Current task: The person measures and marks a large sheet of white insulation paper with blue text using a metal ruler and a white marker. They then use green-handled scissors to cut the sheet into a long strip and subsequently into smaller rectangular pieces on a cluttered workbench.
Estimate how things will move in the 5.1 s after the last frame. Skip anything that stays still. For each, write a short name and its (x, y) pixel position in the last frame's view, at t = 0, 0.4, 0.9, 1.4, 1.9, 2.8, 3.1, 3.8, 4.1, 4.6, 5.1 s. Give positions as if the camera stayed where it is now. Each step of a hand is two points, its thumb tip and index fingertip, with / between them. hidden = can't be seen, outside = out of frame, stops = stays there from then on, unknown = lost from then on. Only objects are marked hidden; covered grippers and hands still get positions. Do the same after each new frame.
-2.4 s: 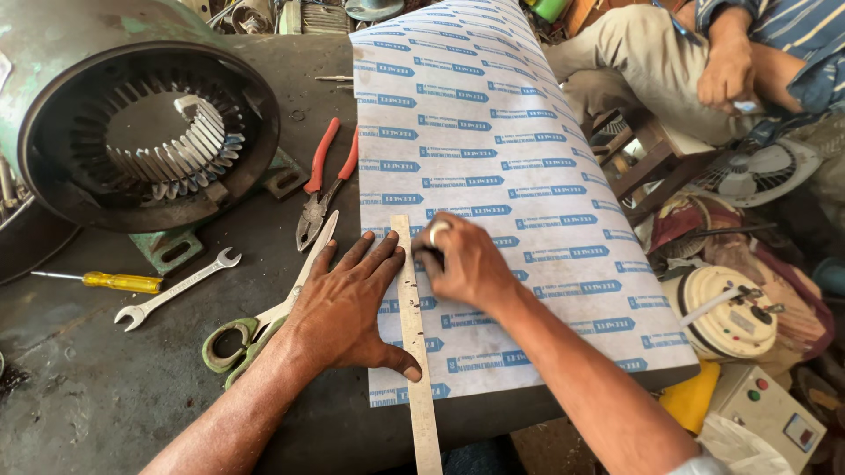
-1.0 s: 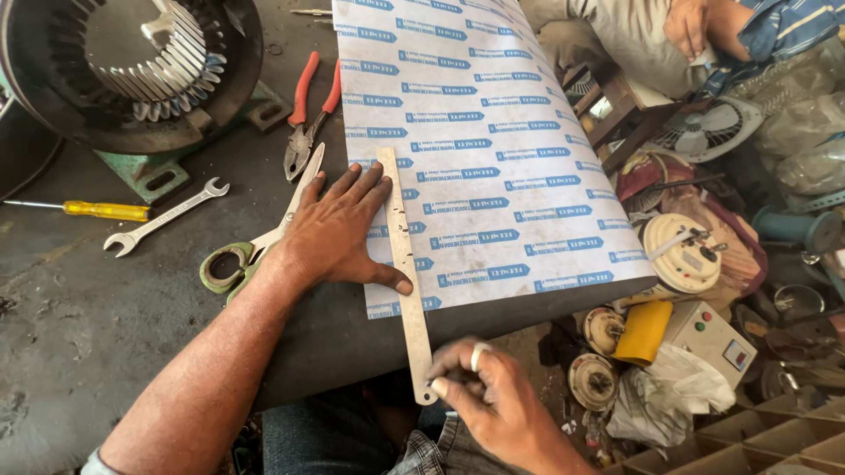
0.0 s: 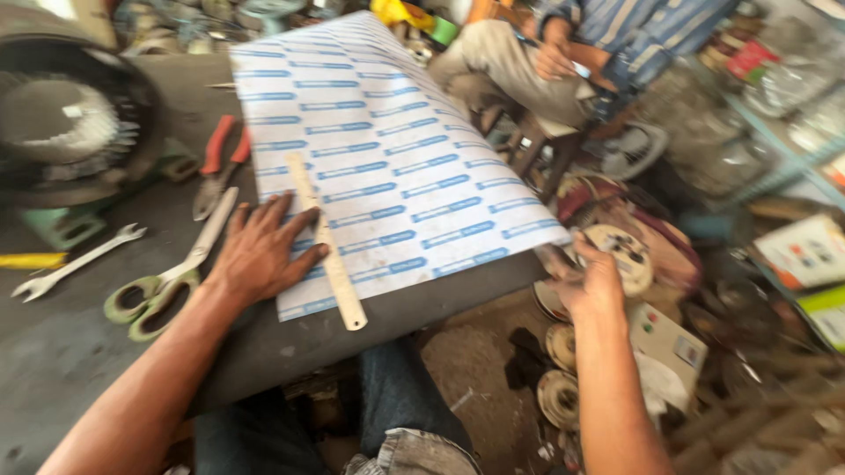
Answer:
white insulation paper sheet with blue text: (376, 165) (372, 164) (382, 177) (432, 251) (433, 214) stops
metal ruler: (326, 241) (324, 240) (325, 258) (358, 257) (385, 218) (418, 213) (415, 211) (416, 211) (417, 212) (394, 208) (425, 207)
left hand: (330, 246)/(315, 205) (339, 237)/(322, 191) (341, 253)/(319, 208) (377, 255)/(333, 217) (398, 203)/(360, 191) (393, 260)/(361, 220) stops
right hand: (578, 237)/(576, 231) (514, 231)/(518, 226) (444, 266)/(444, 261) (506, 416)/(504, 410) (436, 293)/(435, 274) (467, 230)/(465, 218) (466, 230)/(466, 221) (467, 232)/(466, 225) (466, 232)/(466, 225) (401, 203)/(398, 196) (374, 208)/(368, 202)

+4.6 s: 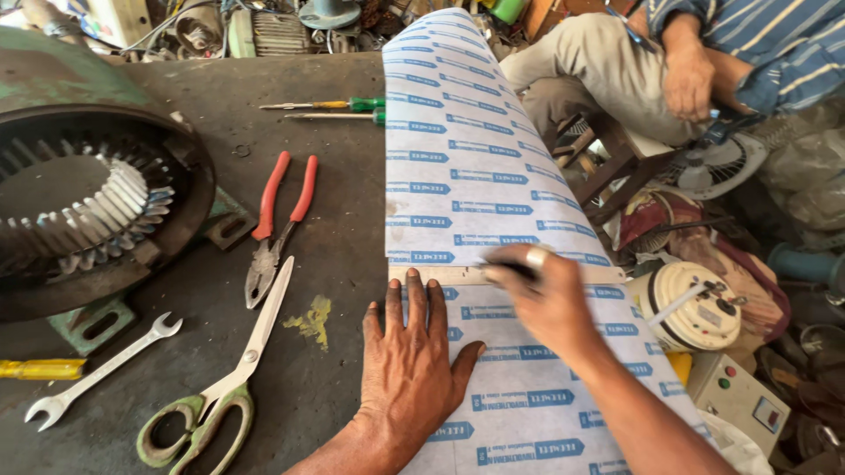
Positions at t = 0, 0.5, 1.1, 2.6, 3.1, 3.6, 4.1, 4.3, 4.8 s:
metal ruler: (482, 276) (521, 277) (521, 275) (432, 382) (434, 382) (436, 384) (433, 379) (434, 380) (438, 385)
left hand: (480, 343)/(431, 280) (477, 350)/(430, 286) (477, 348)/(430, 285) (421, 440)/(423, 278) (425, 444)/(422, 278) (431, 438)/(423, 275) stops
right hand: (490, 269)/(486, 259) (452, 267)/(447, 260) (452, 266)/(445, 261) (475, 415)/(474, 412) (463, 424)/(466, 419) (465, 427)/(463, 422) (462, 429)/(459, 422) (462, 430)/(459, 423) (477, 417)/(474, 414)

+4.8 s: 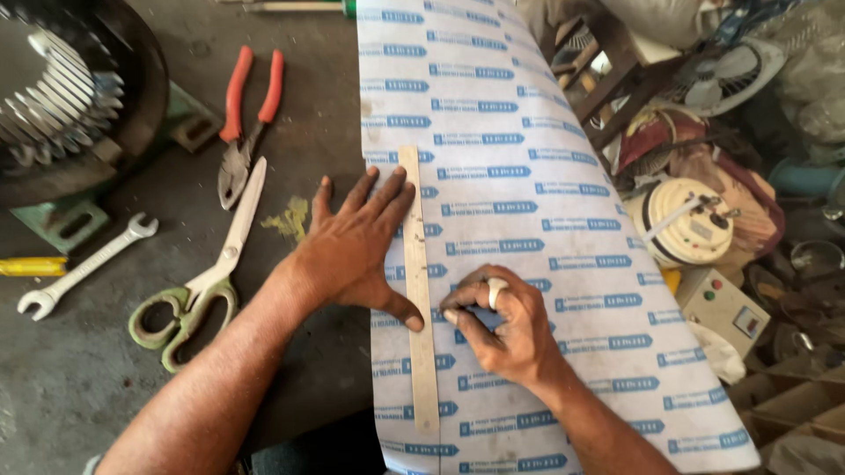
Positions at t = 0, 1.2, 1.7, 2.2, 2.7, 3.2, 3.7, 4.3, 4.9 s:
white insulation paper sheet with blue text: (499, 224) (499, 224) (499, 224) (499, 224) (499, 224) (499, 224) (499, 224) (504, 217) (494, 197)
metal ruler: (419, 288) (416, 280) (418, 279) (419, 276) (420, 276) (411, 280) (334, 268) (247, 270) (247, 270)
green-handled scissors: (211, 277) (211, 277) (211, 277) (211, 277) (211, 277) (211, 277) (211, 277) (211, 277) (187, 288)
left hand: (413, 337)/(402, 184) (412, 336)/(400, 184) (411, 339)/(401, 186) (417, 338)/(403, 184) (418, 334)/(405, 183) (403, 314)/(406, 181) (363, 286)/(350, 219) (384, 430)/(412, 332) (373, 382)/(408, 340)
right hand: (455, 314)/(452, 311) (446, 324)/(442, 318) (444, 289)/(439, 286) (436, 161)/(432, 161) (431, 160)/(433, 160) (492, 435)/(489, 428) (565, 289)/(567, 276) (338, 186)/(334, 172) (248, 270)/(188, 260)

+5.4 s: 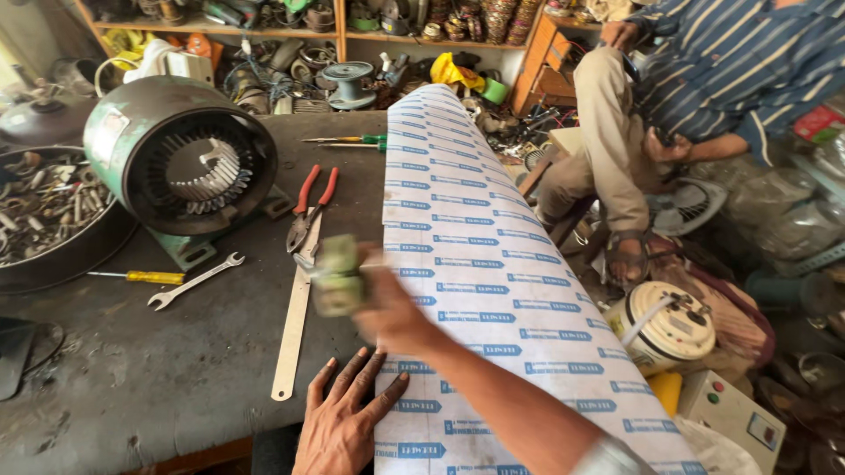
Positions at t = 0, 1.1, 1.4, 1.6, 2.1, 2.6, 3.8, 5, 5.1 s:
white insulation paper sheet with blue text: (488, 284) (498, 260) (498, 265) (514, 268) (502, 254) (500, 213) (461, 185) (453, 202) (455, 202)
green-handled scissors: (333, 274) (754, 340) (757, 380) (778, 389) (766, 362) (692, 351) (539, 304) (476, 435) (475, 425)
left hand: (360, 415)/(405, 374) (508, 426)/(509, 412) (579, 446)/(578, 435) outside/(603, 469) (446, 309)/(460, 236) (463, 267)/(460, 250) (455, 249)/(439, 231) (468, 287)/(463, 263) (470, 287)/(464, 264)
right hand: (344, 303)/(335, 265) (778, 328)/(821, 322) (747, 373)/(802, 370) (757, 374)/(815, 379) (748, 353)/(780, 347) (675, 363)/(682, 350) (527, 365)/(536, 348) (452, 461)/outside (458, 436)/(452, 459)

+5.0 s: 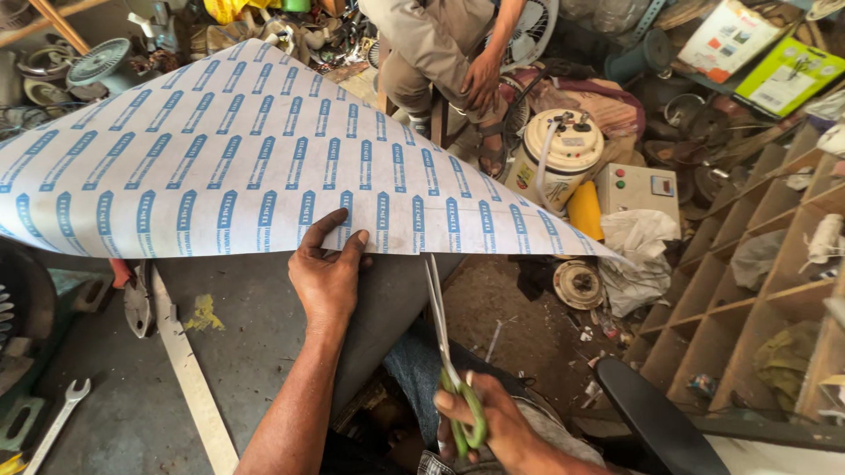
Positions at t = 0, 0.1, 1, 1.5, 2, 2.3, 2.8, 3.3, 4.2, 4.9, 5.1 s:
white insulation paper sheet with blue text: (277, 165) (281, 164) (291, 175) (295, 175) (293, 178) (294, 179) (290, 182) (292, 178) (316, 180) (339, 220) (332, 222)
green-handled scissors: (448, 363) (441, 358) (424, 320) (423, 328) (427, 318) (432, 291) (433, 294) (431, 294) (564, 355) (386, 197) (388, 198)
left hand: (363, 237)/(344, 215) (364, 236)/(345, 215) (369, 254)/(352, 230) (367, 257)/(349, 236) (368, 256)/(350, 234) (370, 259)/(352, 238) (371, 259)/(353, 238) (370, 259)/(352, 238) (320, 244)/(304, 224) (153, 252)/(61, 240) (381, 416)/(365, 428)
right hand: (440, 397)/(450, 407) (432, 375)/(441, 392) (409, 340)/(414, 356) (407, 348)/(407, 359) (412, 339)/(415, 355) (420, 312)/(419, 335) (421, 315)/(416, 332) (416, 318)/(416, 337) (612, 400)/(601, 351) (386, 233)/(394, 228) (390, 237)/(393, 233)

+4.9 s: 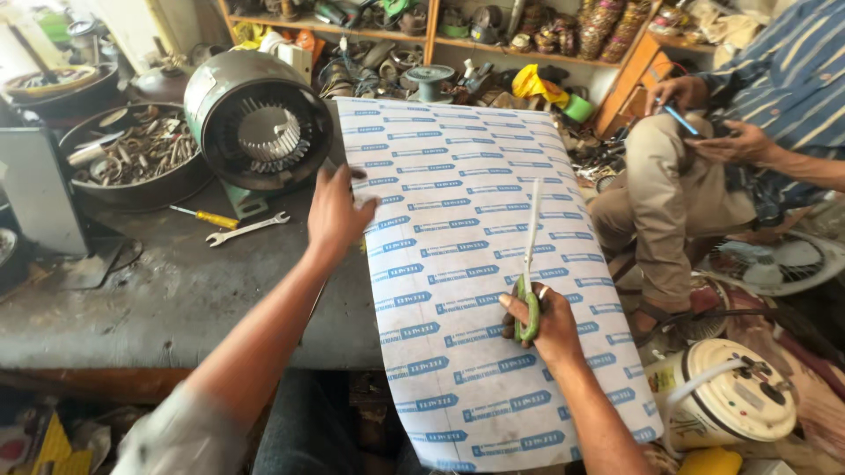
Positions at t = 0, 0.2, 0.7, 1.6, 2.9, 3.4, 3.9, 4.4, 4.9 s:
white insulation paper sheet with blue text: (482, 264) (477, 260) (475, 266) (466, 280) (468, 282) (466, 279) (466, 285) (471, 304) (471, 304)
green-handled scissors: (527, 277) (528, 279) (557, 354) outside outside outside outside outside outside
left hand: (381, 190)/(357, 151) (386, 409)/(369, 407) (389, 407)/(386, 405) (400, 431)/(386, 385) (397, 437)/(382, 387) (405, 457)/(388, 405) (403, 458)/(388, 407) (396, 443)/(385, 401) (397, 446)/(386, 402)
right hand: (505, 300)/(513, 303) (505, 303)/(509, 305) (545, 404)/(538, 401) outside outside outside outside outside outside

